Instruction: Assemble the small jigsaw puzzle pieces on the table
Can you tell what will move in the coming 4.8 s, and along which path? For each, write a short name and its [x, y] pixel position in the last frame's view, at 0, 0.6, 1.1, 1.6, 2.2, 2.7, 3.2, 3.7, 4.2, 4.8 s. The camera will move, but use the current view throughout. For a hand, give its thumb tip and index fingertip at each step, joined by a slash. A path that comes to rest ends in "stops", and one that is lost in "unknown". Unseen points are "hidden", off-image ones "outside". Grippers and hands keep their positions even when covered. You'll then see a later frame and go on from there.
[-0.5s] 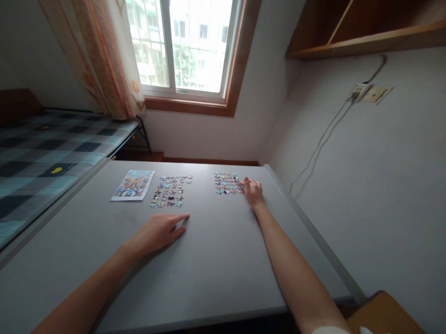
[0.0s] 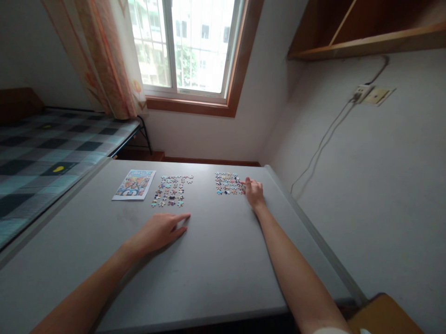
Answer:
right hand: [248, 178]/[240, 184] [249, 187]/[245, 183] [242, 195]/[238, 188] [245, 194]/[240, 192] [244, 195]/[239, 193] [244, 195]/[239, 192] [239, 193]/[239, 187] [237, 195]/[238, 188] [243, 195]/[239, 191] [242, 194]/[239, 190]

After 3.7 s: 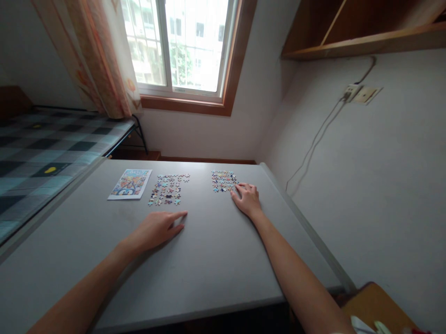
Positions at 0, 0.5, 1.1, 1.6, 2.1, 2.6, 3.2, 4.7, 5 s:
right hand: [233, 192]/[234, 186] [239, 192]/[235, 189] [238, 192]/[235, 188] [232, 196]/[228, 190] [234, 193]/[230, 188] [255, 187]/[253, 182] [216, 186]/[213, 181] [189, 189]/[187, 182] [185, 183]/[182, 178]

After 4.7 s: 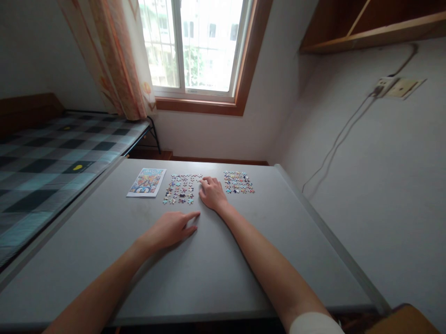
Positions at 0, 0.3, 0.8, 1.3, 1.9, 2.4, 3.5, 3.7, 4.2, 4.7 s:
right hand: [201, 190]/[199, 182] [197, 183]/[194, 178] [193, 185]/[190, 183] [194, 185]/[190, 183] [205, 179]/[201, 173] [203, 180]/[197, 178] [204, 181]/[198, 179] [204, 182]/[198, 180] [205, 180]/[200, 175] [200, 183]/[194, 179]

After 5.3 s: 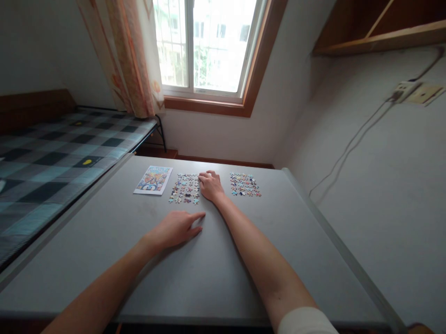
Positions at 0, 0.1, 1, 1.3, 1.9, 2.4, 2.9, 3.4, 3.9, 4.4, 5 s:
left hand: [201, 228]/[206, 216] [201, 228]/[206, 216] [201, 228]/[206, 216] [201, 228]/[206, 216] [201, 228]/[205, 216] [202, 228]/[204, 218] [201, 228]/[203, 218] [187, 201]/[189, 195] [174, 190]/[176, 182] [181, 195]/[180, 182] [181, 195]/[180, 182]
right hand: [201, 181]/[197, 180] [201, 182]/[198, 181] [202, 179]/[198, 179] [198, 178]/[195, 173] [189, 178]/[188, 176] [184, 177]/[184, 180] [181, 178]/[177, 178] [200, 181]/[191, 174] [198, 186]/[189, 176] [199, 186]/[192, 180] [197, 186]/[190, 176]

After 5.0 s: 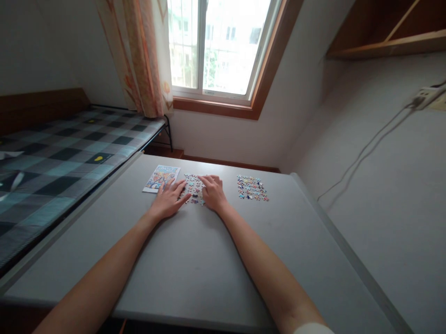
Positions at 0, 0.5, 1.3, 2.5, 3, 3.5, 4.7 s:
left hand: [189, 195]/[188, 183] [173, 187]/[174, 182] [176, 190]/[181, 189] stops
right hand: [205, 188]/[198, 178] [210, 191]/[202, 189] [211, 193]/[200, 186] [204, 198]/[192, 199] [203, 199]/[193, 199] [202, 199]/[192, 200] [192, 195]/[191, 193]

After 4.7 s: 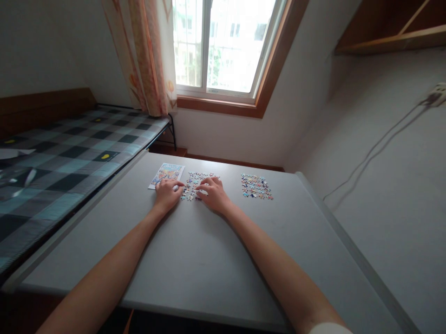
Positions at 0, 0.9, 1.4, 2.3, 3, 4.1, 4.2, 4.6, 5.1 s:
small jigsaw puzzle piece: hidden [195, 189] [196, 188] [220, 189] [230, 207] [212, 200] [215, 203] [221, 210] [217, 203]
left hand: [181, 187]/[183, 186] [181, 187]/[183, 187] [181, 187]/[183, 186] [181, 187]/[184, 187] [216, 210]/[217, 211] [210, 202]/[208, 204] [213, 205]/[211, 207] [220, 212]/[217, 215] [218, 208]/[214, 211]
right hand: [197, 193]/[195, 190] [193, 194]/[191, 191] [194, 194]/[192, 190] [221, 189]/[223, 186] [235, 208]/[233, 205] [227, 209]/[224, 210] [227, 209]/[224, 210] [224, 212]/[223, 215] [219, 202]/[219, 205]

